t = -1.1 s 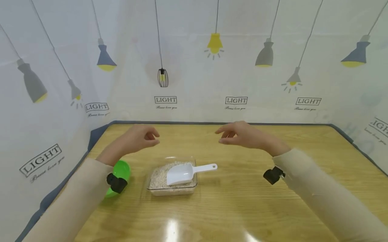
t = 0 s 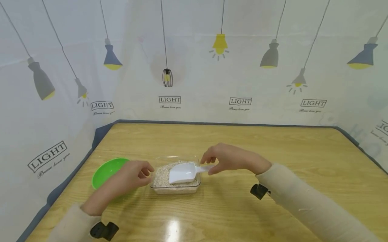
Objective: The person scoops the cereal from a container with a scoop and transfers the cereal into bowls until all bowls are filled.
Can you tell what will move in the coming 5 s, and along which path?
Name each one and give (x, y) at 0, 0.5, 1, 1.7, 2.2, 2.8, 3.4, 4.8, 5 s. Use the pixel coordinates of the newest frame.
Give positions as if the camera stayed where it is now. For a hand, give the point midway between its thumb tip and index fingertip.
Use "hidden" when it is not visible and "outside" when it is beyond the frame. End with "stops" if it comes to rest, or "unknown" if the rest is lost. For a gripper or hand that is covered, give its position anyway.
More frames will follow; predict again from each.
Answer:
white plastic scoop: (189, 172) (188, 172) (190, 169) (191, 160) (192, 162) (190, 166) (185, 167) (182, 166) (183, 164)
right hand: (205, 167) (202, 169) (204, 161) (202, 147) (202, 149) (203, 156) (202, 160) (195, 161) (196, 159)

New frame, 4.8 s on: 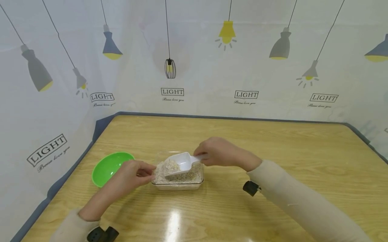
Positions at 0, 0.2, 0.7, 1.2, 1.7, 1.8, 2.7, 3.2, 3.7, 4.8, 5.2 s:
white plastic scoop: (185, 162) (186, 160) (184, 155) (177, 152) (165, 150) (162, 150) (139, 155) (137, 155) (133, 154) (128, 157) (129, 155)
left hand: (159, 171) (158, 171) (149, 167) (133, 163) (112, 162) (109, 162) (101, 165) stops
right hand: (199, 158) (199, 156) (198, 153) (192, 149) (181, 146) (179, 146) (156, 149) (154, 147) (149, 144) (142, 147) (142, 148)

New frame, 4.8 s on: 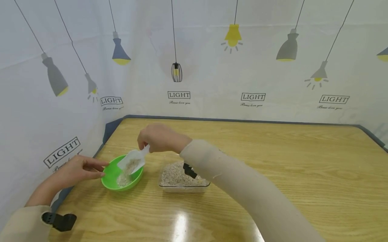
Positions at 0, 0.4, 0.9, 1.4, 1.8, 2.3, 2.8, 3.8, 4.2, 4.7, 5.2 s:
white plastic scoop: (136, 159) (137, 158) (139, 157) (145, 151) (157, 149) (171, 150) (187, 155) (197, 164) (199, 160) (200, 159) (201, 162)
left hand: (113, 168) (112, 168) (112, 169) (110, 166) (122, 161) (146, 162) (162, 165) (166, 168) stops
right hand: (150, 149) (150, 151) (152, 151) (157, 146) (168, 142) (181, 141) (195, 145) (209, 153) (210, 148) (210, 149) (211, 153)

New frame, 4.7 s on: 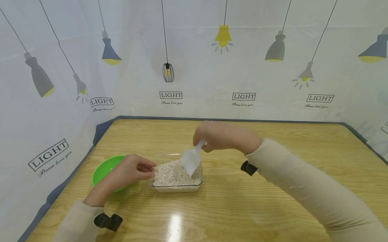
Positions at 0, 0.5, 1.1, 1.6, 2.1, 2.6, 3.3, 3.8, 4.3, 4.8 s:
white plastic scoop: (192, 158) (193, 161) (192, 164) (191, 164) (187, 164) (185, 165) (186, 164) (188, 161) (187, 155) (180, 150)
left hand: (159, 167) (158, 167) (159, 168) (159, 168) (159, 167) (159, 168) (158, 167) (158, 169) (152, 167) (139, 163)
right hand: (202, 148) (203, 152) (205, 155) (204, 155) (200, 155) (197, 157) (199, 157) (202, 154) (202, 150) (196, 145)

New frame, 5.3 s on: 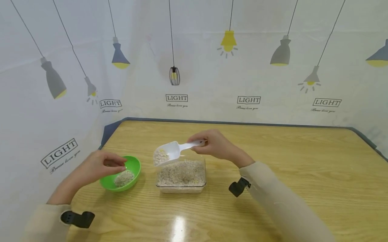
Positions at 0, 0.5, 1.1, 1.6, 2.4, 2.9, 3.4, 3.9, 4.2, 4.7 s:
white plastic scoop: (174, 151) (163, 151) (152, 153) (149, 156) (146, 158) (141, 158) (137, 157) (137, 158) (138, 156) (142, 153)
left hand: (131, 163) (118, 163) (111, 164) (112, 166) (113, 166) (112, 166) (113, 166) (113, 166) (112, 166) (112, 163)
right hand: (191, 145) (181, 145) (168, 146) (165, 148) (160, 150) (154, 149) (150, 149) (151, 147) (151, 145) (156, 142)

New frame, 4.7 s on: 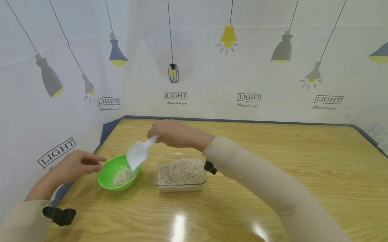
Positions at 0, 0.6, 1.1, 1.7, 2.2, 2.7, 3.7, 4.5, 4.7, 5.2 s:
white plastic scoop: (141, 152) (160, 144) (176, 146) (192, 153) (195, 151) (194, 153) (193, 161) (189, 160) (187, 160) (186, 161)
left hand: (111, 162) (125, 154) (148, 155) (161, 162) (162, 166) stops
right hand: (155, 141) (175, 135) (190, 137) (203, 143) (203, 141) (203, 145) (203, 151) (201, 150) (199, 151) (198, 153)

